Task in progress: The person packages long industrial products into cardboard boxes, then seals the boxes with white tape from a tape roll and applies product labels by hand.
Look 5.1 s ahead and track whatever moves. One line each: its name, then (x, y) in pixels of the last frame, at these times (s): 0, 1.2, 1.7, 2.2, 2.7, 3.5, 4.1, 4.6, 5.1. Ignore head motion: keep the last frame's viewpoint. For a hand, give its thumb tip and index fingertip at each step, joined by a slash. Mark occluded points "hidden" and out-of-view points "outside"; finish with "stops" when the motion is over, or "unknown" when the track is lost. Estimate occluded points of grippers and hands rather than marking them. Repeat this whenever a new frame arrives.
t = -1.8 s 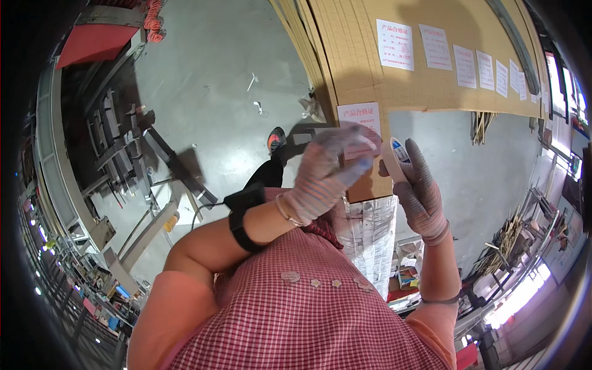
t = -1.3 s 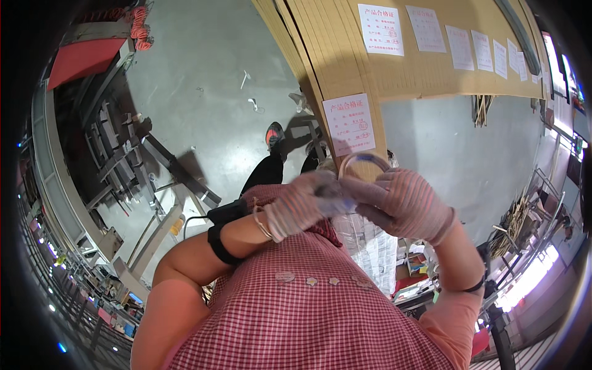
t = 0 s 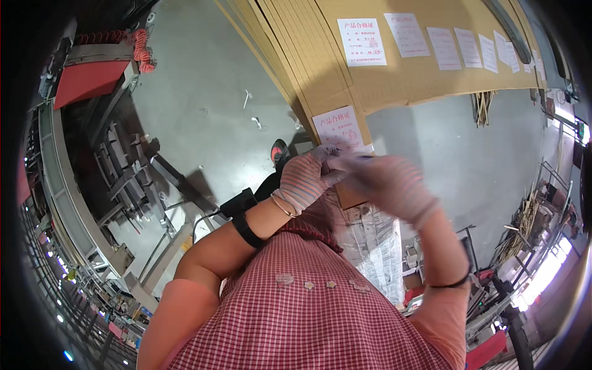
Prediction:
bundle of long brown strips: (313, 69) (329, 95) (327, 103) (320, 114) (328, 115) (215, 106) (275, 174) (312, 179) (263, 136)
left hand: (345, 169)/(334, 151) (353, 153)/(328, 138) (347, 169)/(319, 150) (344, 179)/(322, 154) (346, 179)/(333, 166) (232, 137)/(241, 123) (283, 176)/(304, 177) (317, 172)/(332, 173) (248, 125)/(263, 123)
right hand: (352, 180)/(342, 161) (357, 142)/(353, 130) (352, 154)/(349, 140) (346, 169)/(348, 151) (354, 154)/(353, 139) (239, 105)/(247, 106) (285, 167)/(298, 178) (309, 171)/(313, 183) (256, 128)/(263, 126)

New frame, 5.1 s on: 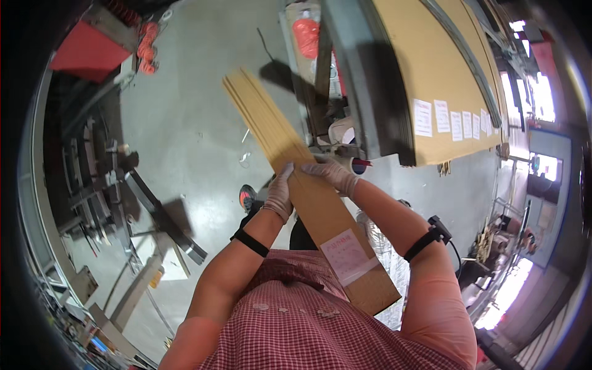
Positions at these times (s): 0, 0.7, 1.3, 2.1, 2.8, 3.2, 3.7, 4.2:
white tape roll: hidden (407, 192) (395, 192) (403, 190) (378, 207) (392, 202) (409, 197) (426, 191)
bundle of long brown strips: (303, 176) (370, 160) (372, 166) (379, 188) (389, 170) (394, 181) (390, 219) (409, 242)
left hand: (289, 162)/(299, 163) (370, 171)/(362, 170) (373, 181)/(357, 175) (356, 201)/(355, 195) (374, 211)/(374, 200) (379, 214)/(372, 196) (384, 240)/(366, 217) (385, 215)/(366, 194)
right hand: (303, 167)/(300, 166) (391, 206)/(391, 182) (392, 191)/(378, 184) (398, 189)/(385, 184) (386, 215)/(409, 180) (395, 189)/(392, 184) (402, 247)/(399, 227) (410, 212)/(411, 185)

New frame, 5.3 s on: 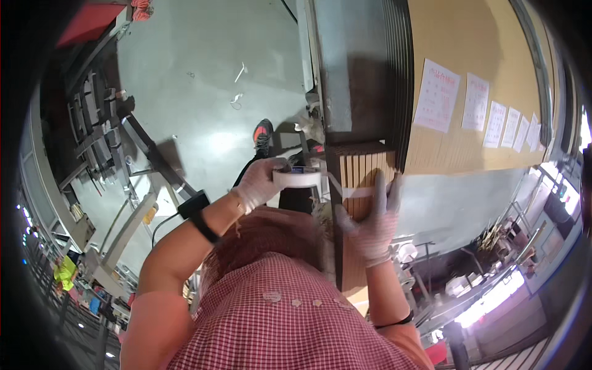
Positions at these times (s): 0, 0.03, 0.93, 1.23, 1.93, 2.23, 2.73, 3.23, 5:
white tape roll: (298, 176) (299, 182) (394, 184) hidden hidden hidden hidden hidden hidden
bundle of long brown strips: (361, 245) (360, 255) (357, 274) (289, 267) (270, 234) (269, 238) (258, 262) (296, 308) (268, 255)
left hand: (300, 179)/(299, 174) (297, 183)/(294, 179) (355, 178)/(331, 134) (225, 173)/(242, 148) (298, 239)/(308, 251) (299, 245)/(309, 252) (231, 186)/(253, 185) outside/(320, 326) (268, 229)/(274, 231)
right hand: (342, 207)/(381, 171) (343, 206)/(381, 170) (389, 184)/(391, 174) (343, 275)/(337, 263) (309, 235)/(302, 241) (306, 241)/(297, 245) (297, 327)/(307, 304) (318, 282)/(312, 274) (281, 274)/(287, 253)

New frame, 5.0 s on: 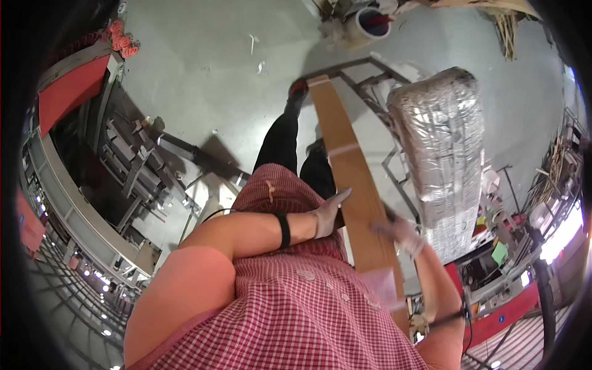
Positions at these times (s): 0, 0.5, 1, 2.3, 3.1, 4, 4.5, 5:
white tape roll: hidden hidden hidden (486, 76) (494, 61) (522, 115) (489, 66) (472, 78)
bundle of long brown strips: (356, 194) (387, 248) (432, 163) hidden hidden hidden hidden hidden
left hand: (348, 179)/(356, 183) (320, 322)/(406, 275) outside outside (440, 14)/(410, 25) (506, 141)/(499, 134) (427, 92)/(434, 78) (461, 86)/(455, 71)
right hand: (375, 229)/(377, 204) (394, 250)/(390, 242) (421, 262)/(426, 234) (468, 74)/(473, 63) (484, 52)/(486, 42) (539, 152)/(520, 109) (479, 57)/(474, 45) (482, 97)/(502, 41)

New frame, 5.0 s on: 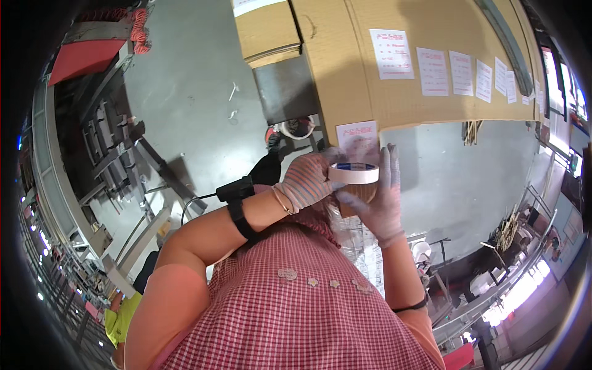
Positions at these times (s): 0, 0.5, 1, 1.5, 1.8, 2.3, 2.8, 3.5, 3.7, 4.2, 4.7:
white tape roll: (354, 172) (383, 181) (411, 190) (390, 183) (374, 178) (345, 169) (393, 151) (407, 154) (369, 150) (301, 147) (349, 150)
bundle of long brown strips: (344, 74) (349, 79) (352, 132) (361, 138) (350, 130) (351, 121) (353, 131) (361, 201) (366, 210) (362, 208) (357, 206)
left hand: (341, 178)/(341, 166) (348, 177)/(341, 153) (344, 216)/(336, 197) (332, 156)/(342, 150) (324, 154)/(328, 153) (351, 186)/(349, 164) (335, 128)/(323, 118) (305, 180)/(308, 187) (330, 150)/(336, 146) (299, 151)/(302, 147) (337, 163)/(336, 134)
right hand: (341, 192)/(381, 147) (382, 153)/(378, 151) (387, 212)/(390, 186) (380, 152)/(361, 143) (343, 186)/(369, 147) (329, 200)/(331, 166) (387, 154)/(390, 139) (396, 173)/(390, 161) (381, 143)/(377, 133) (337, 177)/(369, 137) (362, 165)/(360, 145)

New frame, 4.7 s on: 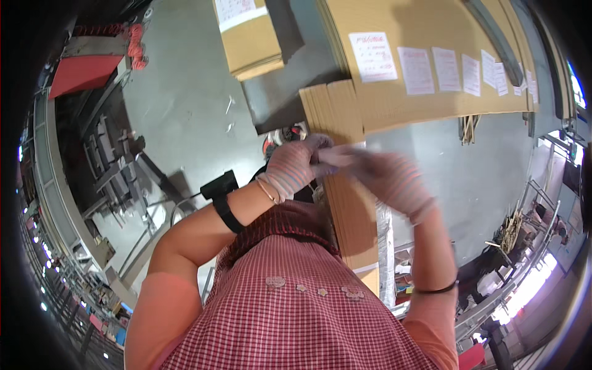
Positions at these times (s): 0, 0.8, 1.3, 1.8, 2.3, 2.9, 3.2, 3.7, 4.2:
bundle of long brown strips: (352, 213) (286, 246) (292, 239) (291, 239) (291, 242) (277, 157) outside outside outside
bundle of long brown strips: (362, 20) (362, 20) (362, 20) (362, 20) (362, 20) (362, 20) (362, 20) (362, 20) outside
left hand: (329, 170)/(326, 141) (244, 170)/(261, 169) (293, 239)/(304, 248) (299, 246)/(307, 254) (248, 272)/(272, 253) (226, 14)/(254, 11) outside (224, 8)/(216, 1) (350, 66)/(331, 66)
right hand: (353, 170)/(350, 150) (332, 293)/(330, 282) (305, 238)/(301, 243) (304, 245)/(301, 247) (335, 296)/(333, 289) (327, 266)/(336, 240) (328, 95)/(332, 74) (392, 179)/(390, 175) (390, 152)/(400, 142)

